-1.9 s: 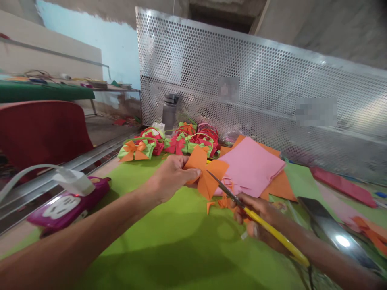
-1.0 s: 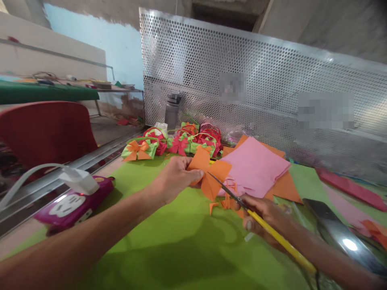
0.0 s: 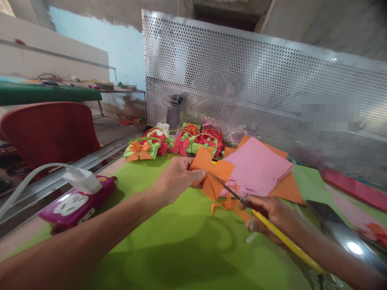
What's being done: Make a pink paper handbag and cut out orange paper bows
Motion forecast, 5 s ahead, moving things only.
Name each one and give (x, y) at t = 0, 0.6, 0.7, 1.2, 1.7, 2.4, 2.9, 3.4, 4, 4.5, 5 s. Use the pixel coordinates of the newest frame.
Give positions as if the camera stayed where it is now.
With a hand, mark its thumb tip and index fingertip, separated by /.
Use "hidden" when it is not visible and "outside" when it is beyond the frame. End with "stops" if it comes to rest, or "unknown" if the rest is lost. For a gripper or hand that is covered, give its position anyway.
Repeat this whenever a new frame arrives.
orange paper bow: (210, 173) (210, 174) (210, 174) (210, 174) (211, 175) (213, 177) (223, 194) (221, 199) (222, 198) (224, 197) (226, 199)
scissors with yellow and red handles: (258, 215) (259, 215) (259, 215) (258, 215) (258, 216) (219, 251) (223, 256) stops
left hand: (211, 175)/(211, 176) (211, 175)/(211, 174) (211, 175)/(211, 174) (211, 177)/(211, 176) (210, 177)/(209, 178) (212, 177)/(212, 175) (222, 196)/(219, 198) (224, 203)/(220, 207) (227, 202)/(221, 200) (224, 197)/(220, 197) (225, 201)/(223, 199)
right hand: (240, 225)/(240, 214) (242, 225)/(241, 215) (242, 225)/(238, 212) (242, 225)/(241, 215) (245, 220)/(240, 208) (242, 284)/(219, 255) (236, 193)/(232, 175) (229, 201)/(222, 176) (229, 193)/(227, 172) (235, 206)/(224, 193) (234, 208)/(222, 194)

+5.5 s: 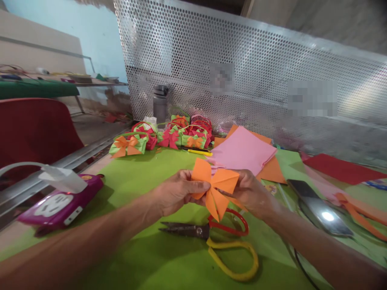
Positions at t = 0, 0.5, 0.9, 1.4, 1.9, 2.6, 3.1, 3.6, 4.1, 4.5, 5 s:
orange paper bow: (213, 186) (214, 188) (213, 189) (212, 187) (214, 189) (208, 184) (203, 183) (205, 178) (205, 180) (205, 171) (202, 171)
left hand: (213, 187)/(209, 187) (214, 189)/(210, 190) (214, 191)/(210, 191) (213, 189)/(211, 188) (215, 191)/(209, 193) (208, 187)/(202, 189) (206, 190)/(200, 192) (205, 180)/(203, 176) (202, 181)/(199, 182) (206, 173)/(203, 168) (209, 176)/(208, 170)
right hand: (214, 193)/(209, 185) (212, 194)/(215, 195) (213, 197)/(218, 195) (213, 196)/(221, 195) (216, 197)/(219, 196) (224, 162)/(215, 175) (205, 177)/(196, 161) (212, 170)/(212, 154) (210, 180)/(208, 173) (212, 171)/(214, 177) (206, 171)/(206, 178)

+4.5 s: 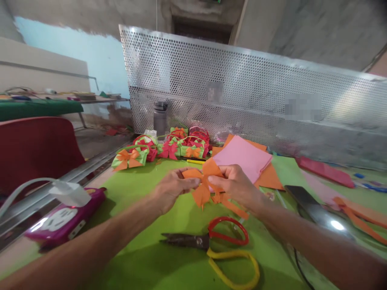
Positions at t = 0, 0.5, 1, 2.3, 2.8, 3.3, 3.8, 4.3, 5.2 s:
orange paper bow: (203, 180) (200, 180) (199, 178) (191, 175) (192, 177) (192, 168) stops
scissors with yellow and red handles: (211, 244) (211, 244) (211, 244) (258, 199) (265, 205) (240, 208) (235, 205) (236, 207) (237, 208)
left hand: (204, 182)/(202, 177) (207, 184)/(206, 179) (204, 182)/(203, 177) (192, 176)/(195, 172) (194, 179)/(195, 173) (194, 169)/(192, 164) (193, 169)/(192, 165) (192, 170)/(193, 167) (194, 172)/(193, 168)
right hand: (209, 179)/(212, 186) (204, 180)/(204, 187) (202, 176)/(205, 187) (254, 207)/(247, 204) (264, 214)/(249, 208) (233, 223)/(229, 207) (236, 214)/(225, 211) (235, 216)/(230, 213) (236, 218)/(228, 211)

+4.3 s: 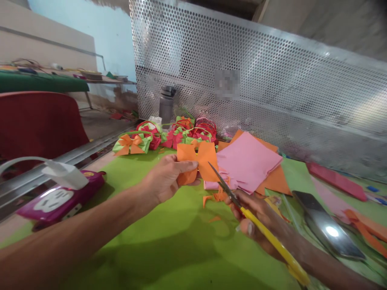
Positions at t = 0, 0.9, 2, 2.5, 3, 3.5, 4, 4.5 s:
left hand: (198, 165)/(199, 161) (200, 167)/(199, 163) (203, 168)/(202, 164) (204, 168)/(204, 166) (204, 167)/(203, 165) (206, 168)/(202, 167) stops
right hand: (245, 225)/(234, 216) (245, 226)/(232, 213) (234, 229)/(239, 218) (235, 228)/(236, 216) (240, 225)/(236, 215) (239, 223)/(233, 213) (246, 227)/(235, 214) (234, 222)/(237, 215)

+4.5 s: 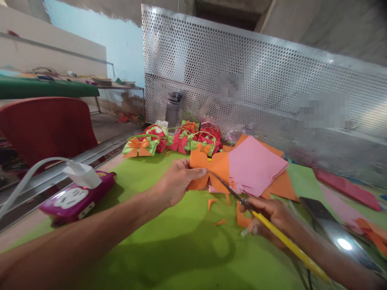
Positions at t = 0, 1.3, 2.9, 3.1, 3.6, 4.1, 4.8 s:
orange paper bow: (209, 169) (206, 168) (204, 188) (203, 187) (202, 194) stops
scissors with yellow and red handles: (258, 216) (249, 213) (285, 230) (285, 230) (273, 229) (267, 229) (265, 228)
left hand: (215, 172)/(212, 170) (207, 170)/(207, 167) (203, 187)/(210, 186) (199, 188)/(205, 187) (199, 195)/(204, 193) stops
right hand: (241, 225)/(243, 219) (236, 219)/(237, 215) (293, 251)/(270, 234) (303, 257)/(272, 239) (277, 251)/(267, 237) (266, 252)/(262, 236) (264, 249)/(261, 237)

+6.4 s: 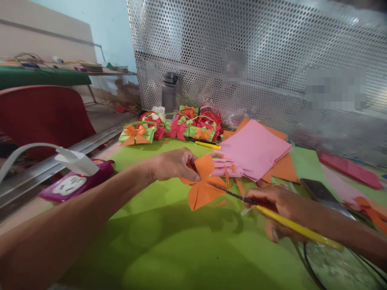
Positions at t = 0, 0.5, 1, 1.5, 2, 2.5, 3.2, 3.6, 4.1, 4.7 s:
orange paper bow: (203, 181) (204, 181) (204, 182) (204, 181) (204, 181) (204, 180) (204, 168) (202, 152) (206, 159) (207, 162)
scissors with yellow and red handles: (263, 210) (262, 209) (261, 209) (261, 208) (261, 209) (260, 207) (267, 195) (264, 191) (258, 198) (258, 198)
left hand: (200, 183)/(205, 180) (201, 183)/(206, 180) (200, 184)/(205, 180) (199, 183)/(206, 180) (199, 183)/(206, 180) (200, 182)/(207, 181) (204, 170)/(206, 167) (203, 155)/(202, 153) (207, 161)/(207, 158) (206, 163)/(208, 161)
right hand: (254, 228)/(256, 217) (255, 237)/(255, 217) (251, 232)/(254, 219) (250, 231)/(253, 219) (251, 232)/(252, 220) (251, 230)/(252, 216) (259, 212)/(249, 195) (253, 200)/(248, 194) (257, 211)/(241, 199) (248, 208)/(242, 201)

